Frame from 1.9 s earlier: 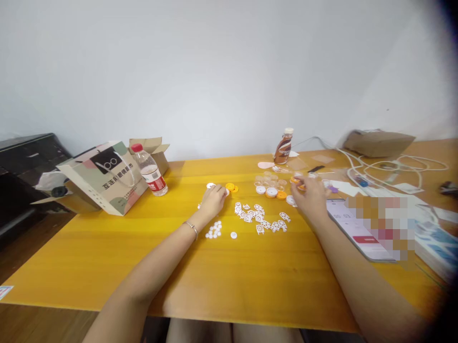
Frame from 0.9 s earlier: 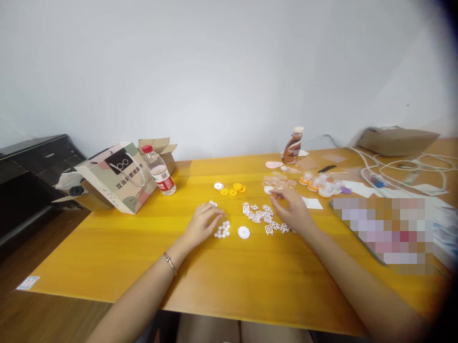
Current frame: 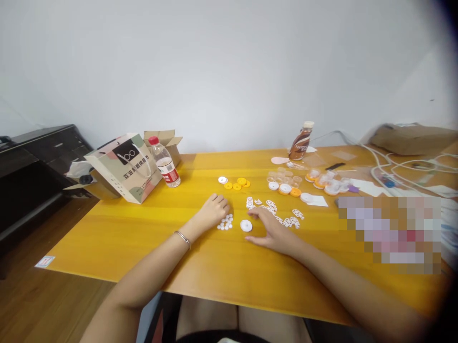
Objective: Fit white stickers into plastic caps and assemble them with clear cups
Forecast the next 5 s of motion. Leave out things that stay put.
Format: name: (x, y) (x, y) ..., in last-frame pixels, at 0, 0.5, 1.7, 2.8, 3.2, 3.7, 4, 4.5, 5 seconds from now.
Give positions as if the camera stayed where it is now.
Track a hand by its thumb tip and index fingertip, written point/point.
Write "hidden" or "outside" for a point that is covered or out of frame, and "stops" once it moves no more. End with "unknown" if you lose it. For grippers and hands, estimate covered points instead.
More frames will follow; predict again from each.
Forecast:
white round plastic disc: (246, 226) (246, 227) (245, 223) (246, 219) (246, 219) (246, 219) (247, 219) (245, 221) (246, 217)
left hand: (227, 209)/(224, 211) (228, 210)/(229, 209) (244, 223)/(243, 221) (237, 227)/(249, 220) (238, 228)/(247, 222) (242, 228)/(245, 225) (244, 230)/(245, 228) (244, 219)/(244, 218) (243, 218)/(244, 217)
right hand: (250, 236)/(248, 215) (249, 234)/(246, 219) (247, 227)/(243, 218) (249, 223)/(244, 220) (249, 223)/(245, 220) (250, 224)/(247, 222) (248, 226)/(248, 226) (250, 227)/(244, 223) (248, 221)/(240, 208)

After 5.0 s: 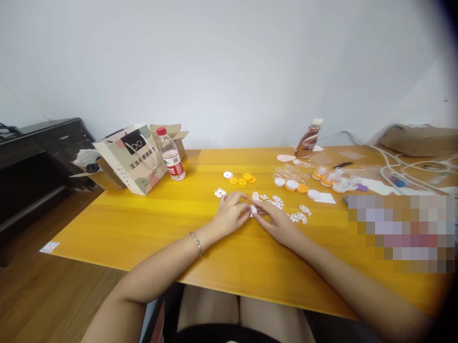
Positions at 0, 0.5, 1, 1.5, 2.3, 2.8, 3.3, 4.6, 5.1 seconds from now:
left hand: (250, 211)/(251, 210) (235, 203)/(238, 200) (227, 224)/(226, 215) (229, 215)/(230, 217) (247, 217)/(245, 219) (247, 221)/(248, 222) (241, 205)/(242, 205) (252, 213)/(251, 213) (252, 213)/(250, 215)
right hand: (255, 214)/(247, 201) (257, 214)/(250, 204) (255, 217)/(250, 208) (253, 219)/(249, 208) (254, 219)/(250, 207) (255, 221)/(253, 210) stops

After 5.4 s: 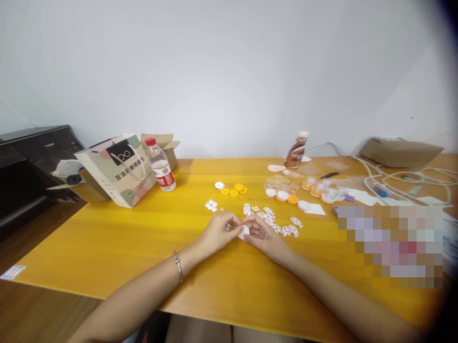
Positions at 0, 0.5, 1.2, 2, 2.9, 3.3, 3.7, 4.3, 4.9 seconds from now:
white round plastic disc: (244, 232) (245, 230) (252, 239) (251, 242) (249, 227) (249, 227) (249, 227) (247, 234) (246, 239)
orange round plastic cap: hidden hidden hidden hidden (233, 221) (239, 223) (242, 225) (242, 232) (241, 239)
left hand: (242, 228)/(241, 229) (243, 226)/(239, 227) (287, 200)/(287, 197) (285, 206)/(283, 208) (231, 222)/(236, 213) (238, 227)/(242, 216) (243, 231)/(245, 219) (245, 239)/(244, 230) (248, 247)/(245, 236)
right hand: (242, 236)/(245, 225) (244, 238)/(244, 224) (257, 249)/(251, 232) (256, 251)/(248, 234) (250, 235)/(248, 221) (248, 234)/(246, 221) (248, 234)/(243, 221) (245, 243)/(246, 231) (244, 247)/(248, 238)

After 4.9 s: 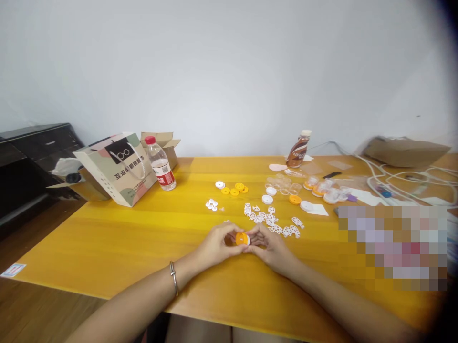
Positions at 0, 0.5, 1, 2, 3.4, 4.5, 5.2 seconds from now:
orange round plastic cap: (242, 239) (245, 248) (253, 248) stops
left hand: (249, 248)/(246, 236) (247, 255)/(255, 242) (247, 238)/(254, 224) (256, 227)/(260, 226) (251, 224)/(251, 226) (252, 221)/(256, 215) (248, 213)/(250, 209)
right hand: (245, 248)/(248, 239) (258, 227)/(256, 225) (270, 212)/(264, 208) (262, 213)/(259, 209) (263, 210)/(257, 207) (255, 212)/(251, 207) (251, 214)/(249, 211)

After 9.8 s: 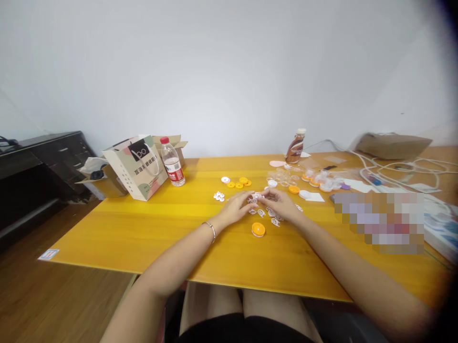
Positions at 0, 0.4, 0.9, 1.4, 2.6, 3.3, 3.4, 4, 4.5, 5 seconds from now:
left hand: (257, 205)/(258, 195) (256, 210)/(258, 210) (252, 199)/(252, 200) (252, 197)/(256, 196) (255, 201)/(258, 193) (256, 202)/(259, 196) (256, 201)/(259, 195) (255, 199)/(257, 194) (255, 198)/(256, 196) (251, 197)/(255, 195)
right hand: (257, 198)/(259, 199) (257, 197)/(261, 198) (260, 195)/(264, 196) (256, 202)/(253, 200) (259, 196)/(255, 195) (257, 199)/(256, 199) (258, 199)/(257, 198) (257, 198)/(257, 199) (255, 202)/(255, 203) (263, 229)/(260, 215)

